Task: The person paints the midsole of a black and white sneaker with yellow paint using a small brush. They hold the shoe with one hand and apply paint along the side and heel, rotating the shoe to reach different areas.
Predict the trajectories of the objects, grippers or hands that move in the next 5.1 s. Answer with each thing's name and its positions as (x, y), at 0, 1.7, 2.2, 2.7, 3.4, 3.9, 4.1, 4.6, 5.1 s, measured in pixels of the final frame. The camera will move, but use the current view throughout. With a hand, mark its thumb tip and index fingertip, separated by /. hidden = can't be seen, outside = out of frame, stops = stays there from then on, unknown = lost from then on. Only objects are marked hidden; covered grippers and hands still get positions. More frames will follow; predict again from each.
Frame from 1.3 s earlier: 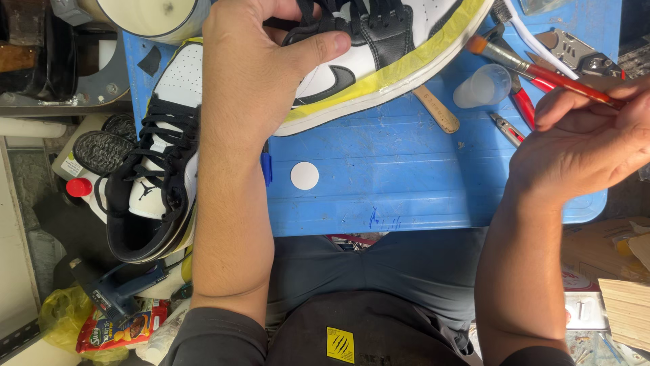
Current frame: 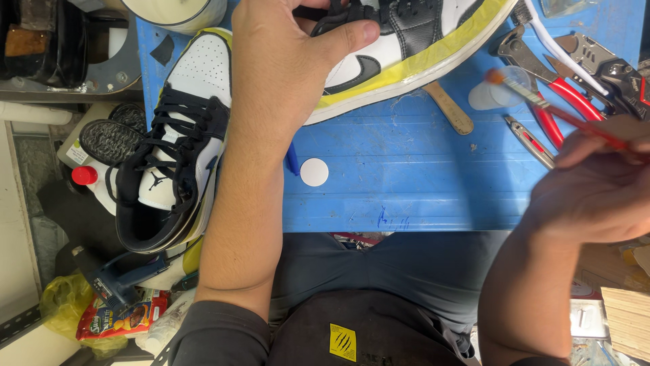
black and white sneaker with yellow tape: (386, 49) hidden hidden outside stops
black and white sneaker with yellow tape: (178, 147) (178, 147) (178, 147) (178, 147) (180, 133) (292, 126) (329, 88) (365, 60) (365, 54)
red-handled paintbrush: (579, 122) (566, 158) (573, 155) (577, 149) (584, 102) (595, 121) (601, 120) (609, 100) (617, 119)
right hand: outside/(604, 137) (636, 166)/(594, 157) (629, 154)/(584, 151) (633, 152)/(589, 145) (610, 135)/(576, 124) (637, 141)/(616, 126) (623, 123)/(613, 121) (609, 96)/(596, 101) outside/(637, 130)

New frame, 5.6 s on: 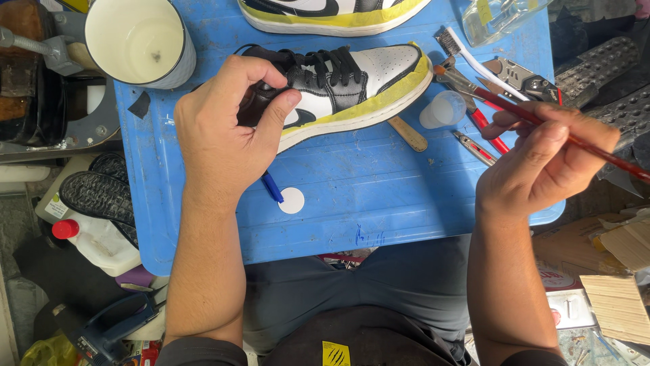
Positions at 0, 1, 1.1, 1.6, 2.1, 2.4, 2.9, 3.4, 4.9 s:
black and white sneaker with yellow tape: (320, 94) (315, 91) (315, 92) (310, 99) (309, 100) (311, 101) (289, 103) (291, 120) (291, 120)
red-handled paintbrush: (543, 123) (537, 121) (526, 115) (523, 122) (539, 101) (530, 102) (497, 139) (479, 151) (555, 122)
left hand: (297, 89)/(272, 86) (288, 87)/(266, 85) (289, 87)/(266, 86) (288, 93)/(263, 84) (286, 94)/(261, 85) (285, 94)/(260, 86) (283, 122)/(264, 117) (349, 188)/(348, 180) (354, 204)/(346, 209)
right hand: (554, 131)/(549, 119) (514, 111)/(512, 121) (502, 105)/(499, 119) (555, 126)/(530, 130) (567, 103)/(535, 105) (570, 115)/(533, 121) (540, 148)/(513, 155) (523, 165)/(498, 171) (589, 136)/(569, 140)

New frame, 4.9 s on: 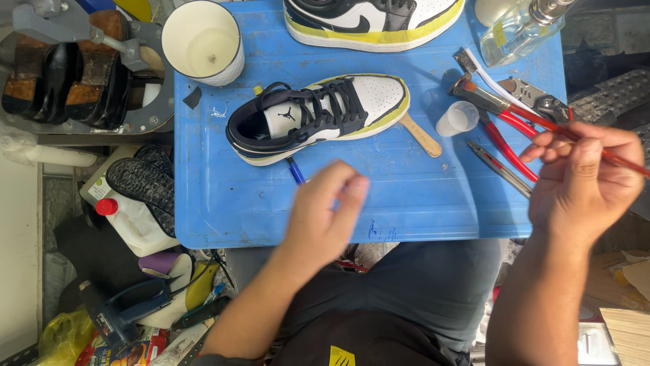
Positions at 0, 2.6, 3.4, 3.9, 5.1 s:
red-handled paintbrush: (559, 129) (495, 60) (515, 65) (556, 125) (486, 63)
right hand: (590, 142)/(573, 146) (516, 55)/(492, 61) (537, 65)/(517, 68) (562, 110)/(538, 132) (506, 58)/(483, 65)

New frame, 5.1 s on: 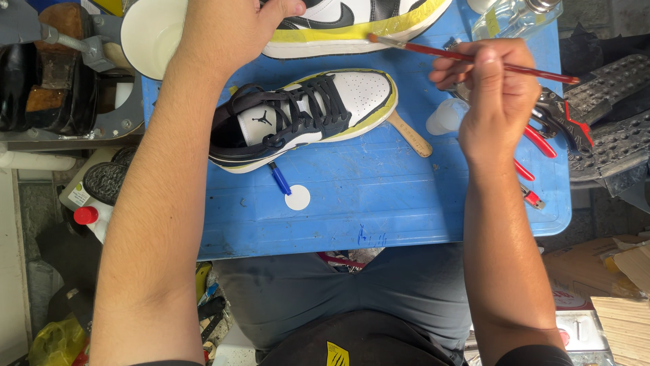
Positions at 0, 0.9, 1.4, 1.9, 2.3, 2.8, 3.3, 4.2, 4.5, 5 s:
black and white sneaker with yellow tape: (348, 20) (346, 21) (339, 42) stops
black and white sneaker with yellow tape: (301, 116) (301, 116) (301, 116) (301, 116) (301, 116) (316, 114) (336, 104) (321, 107) (320, 107) (315, 108)
red-handled paintbrush: (473, 59) (548, 97) (561, 107) (492, 133) (556, 126) (541, 119) (539, 138) (514, 149) (529, 134) (551, 133)
left hand: (293, 8)/(284, 2) (297, 14)/(285, 4) (321, 31)/(310, 17) (447, 240)/(442, 184) (307, 171)/(276, 159) (296, 126)/(267, 114) (311, 105)/(289, 95) (297, 112)/(271, 101) (297, 112)/(273, 98) (307, 127)/(283, 114)
right hand: (494, 53)/(471, 60) (605, 108)/(565, 109) (625, 132)/(576, 133) (556, 157)/(512, 156) (605, 138)/(577, 136) (526, 108)/(522, 124) (603, 150)/(564, 152) (543, 153)/(523, 148) (568, 142)/(542, 142) (605, 136)/(568, 139)

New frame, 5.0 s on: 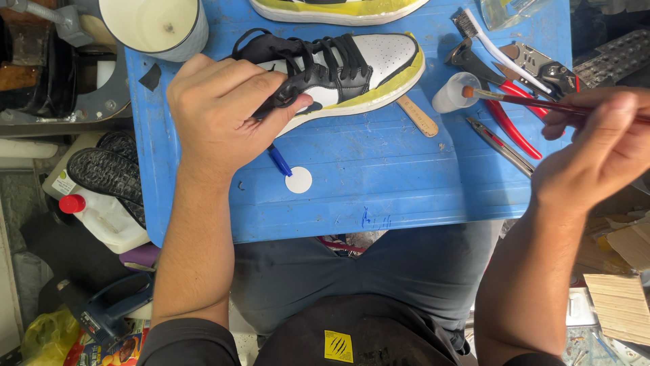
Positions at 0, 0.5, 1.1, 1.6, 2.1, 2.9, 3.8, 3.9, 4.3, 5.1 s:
black and white sneaker with yellow tape: (313, 81) (311, 93) (336, 78) (339, 77) (337, 78) (336, 81) (345, 79) (346, 79) (345, 76) (342, 71)
red-handled paintbrush: (561, 108) (543, 102) (478, 153) (502, 147) (493, 145) (557, 115) (519, 141) (493, 154) (459, 177) (534, 108)
left hand: (305, 102)/(278, 86) (303, 138)/(279, 109) (310, 85)/(275, 74) (311, 82)/(281, 77) (305, 86)/(273, 82) (305, 85)/(271, 85) (312, 86)/(283, 82) (313, 86)/(284, 81) (310, 83)/(282, 80) (308, 82)/(281, 82)
right hand: (618, 110)/(578, 113) (590, 105)/(556, 108) (513, 161)/(492, 151) (523, 157)/(507, 144) (524, 147)/(512, 138) (579, 112)/(553, 115) (532, 151)/(523, 132) (506, 166)/(503, 143) (464, 193)/(472, 169) (533, 95)/(517, 112)

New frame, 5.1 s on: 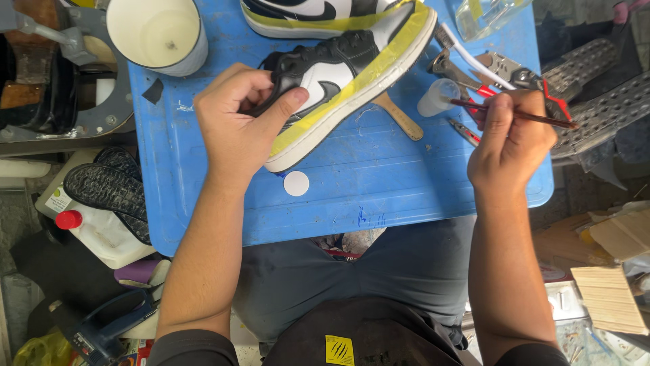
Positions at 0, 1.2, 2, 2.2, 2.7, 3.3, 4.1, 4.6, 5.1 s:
black and white sneaker with yellow tape: (335, 83) (316, 99) (319, 102) (320, 98) (324, 99) (326, 96) (329, 92) (328, 92) (316, 104)
red-handled paintbrush: (510, 113) (408, 179) (437, 182) (523, 137) (491, 91) (500, 118) (418, 186) (437, 184) (505, 98)
left hand: (305, 93)/(279, 94) (295, 121)/(275, 129) stops
right hand: (508, 101)/(495, 117) (405, 185)/(405, 173) (445, 173)/(433, 164) (526, 132)/(504, 128) (483, 80)/(480, 97) (525, 119)/(500, 118) (419, 184)/(417, 174) (450, 176)/(441, 166) (503, 87)/(492, 99)

